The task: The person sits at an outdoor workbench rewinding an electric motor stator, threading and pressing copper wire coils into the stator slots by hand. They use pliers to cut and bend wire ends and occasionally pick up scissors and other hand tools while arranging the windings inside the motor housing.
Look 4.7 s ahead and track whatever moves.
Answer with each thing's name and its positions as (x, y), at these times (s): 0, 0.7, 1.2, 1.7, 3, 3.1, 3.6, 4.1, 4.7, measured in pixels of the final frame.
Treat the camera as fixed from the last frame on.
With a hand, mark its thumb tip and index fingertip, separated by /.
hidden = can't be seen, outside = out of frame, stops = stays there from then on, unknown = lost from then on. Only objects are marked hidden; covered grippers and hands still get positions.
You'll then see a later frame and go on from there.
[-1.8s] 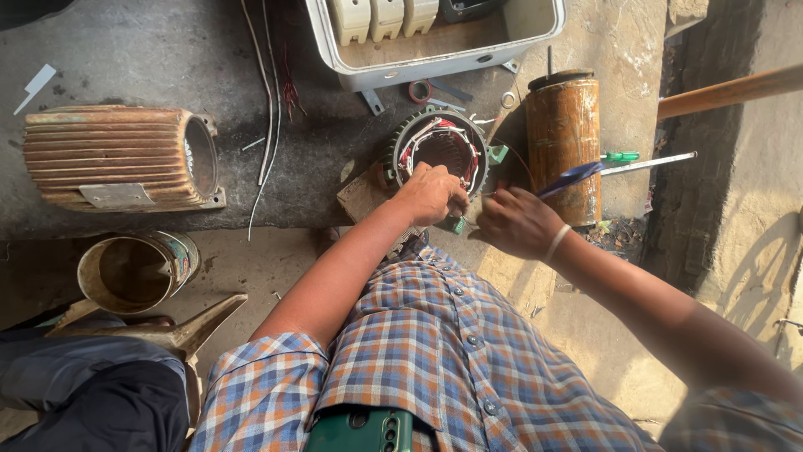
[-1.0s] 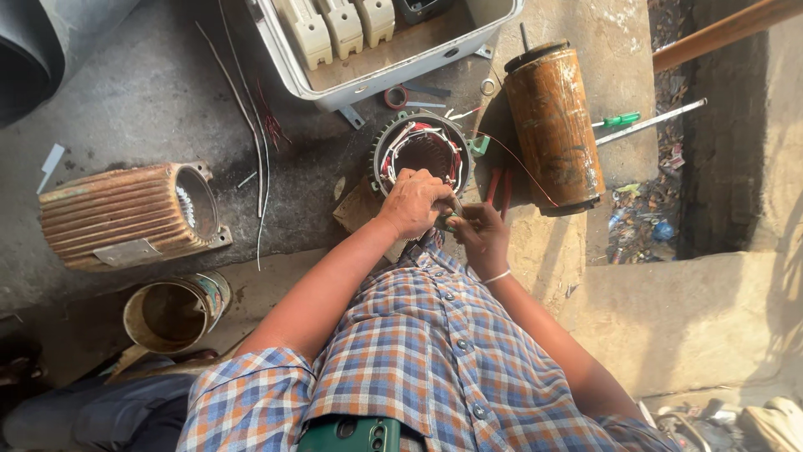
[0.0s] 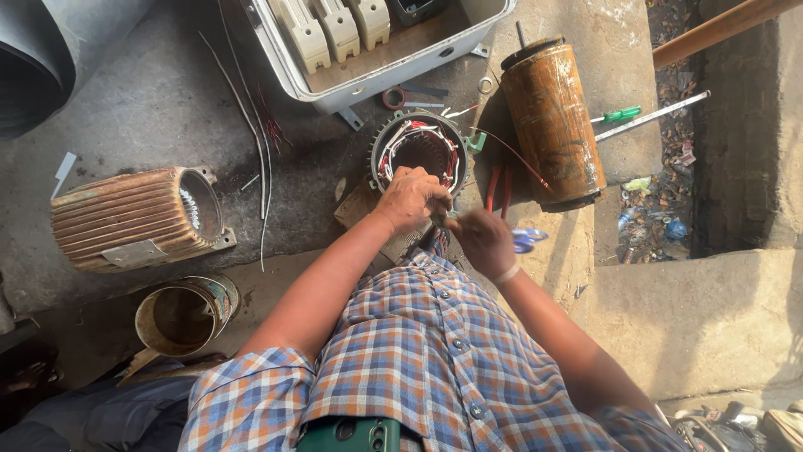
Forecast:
blue-handled scissors: (517, 236) (514, 254) hidden hidden (530, 221) (526, 222) (494, 278) (440, 258) (523, 264)
left hand: (432, 207)/(446, 209) (438, 209)/(449, 207) (450, 206)/(448, 203) (455, 210)/(453, 206) (456, 200)/(461, 196) (455, 201)/(459, 197) (446, 209)/(453, 208) (439, 212)/(444, 209) (436, 219)/(448, 219)
right hand: (445, 226)/(460, 226) (457, 222)/(467, 223) (454, 220)/(457, 202) (475, 218)/(476, 206) (473, 215)/(472, 201) (469, 217)/(466, 204) (470, 224)/(478, 210) (447, 211)/(456, 217) (460, 239)/(474, 233)

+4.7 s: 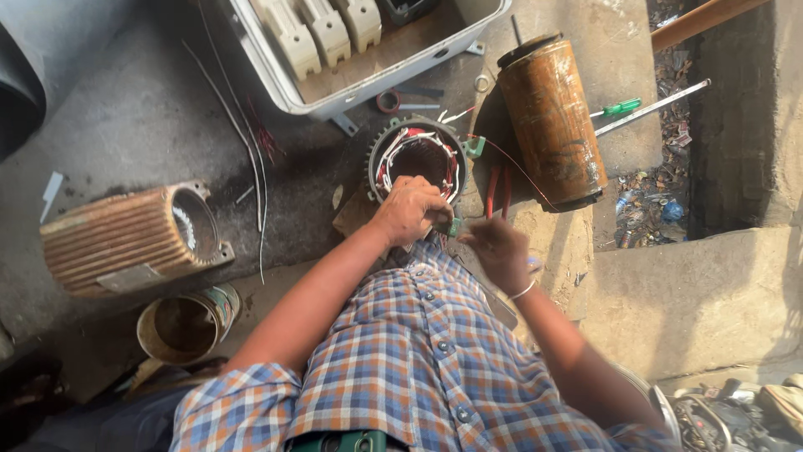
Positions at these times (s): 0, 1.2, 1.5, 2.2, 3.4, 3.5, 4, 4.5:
blue-handled scissors: (524, 261) (550, 202) (543, 227) (519, 236) (517, 244) (522, 231) (556, 230) hidden
left hand: (435, 219)/(447, 219) (444, 212)/(453, 208) (455, 203)/(460, 201) (457, 200)/(462, 192) (435, 214)/(447, 212) (433, 213)/(448, 213) (442, 213)/(449, 212) (444, 218)/(444, 221)
right hand: (460, 238)/(474, 231) (472, 238)/(473, 229) (480, 227)/(478, 215) (468, 216)/(469, 201) (453, 227)/(464, 217) (454, 225)/(459, 223) (482, 228)/(490, 214) (455, 230)/(464, 225)

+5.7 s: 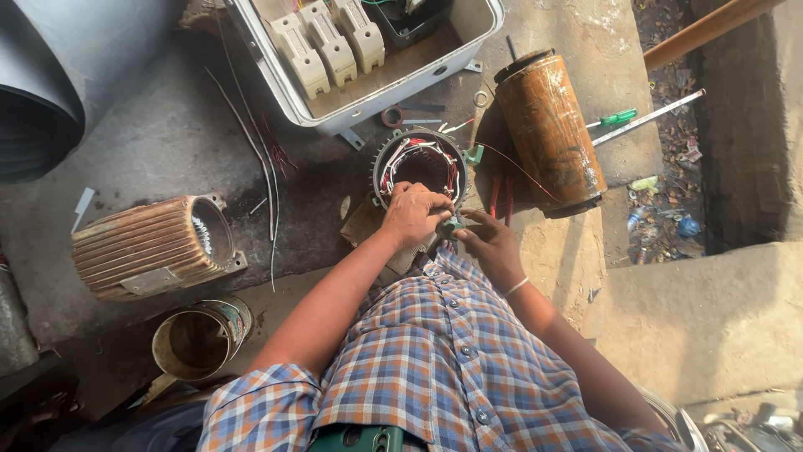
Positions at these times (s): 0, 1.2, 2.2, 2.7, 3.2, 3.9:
blue-handled scissors: hidden (493, 192) (477, 184) stops
left hand: (448, 216)/(451, 213) (439, 207)/(441, 204) (461, 220)/(467, 213) (472, 234)/(478, 226) (478, 235)/(486, 229) (483, 223)/(488, 219)
right hand: (461, 234)/(463, 215) (483, 147)/(486, 128) (480, 221)/(472, 218) (492, 233)/(486, 236) (500, 238)/(485, 221) (501, 240)/(490, 225)

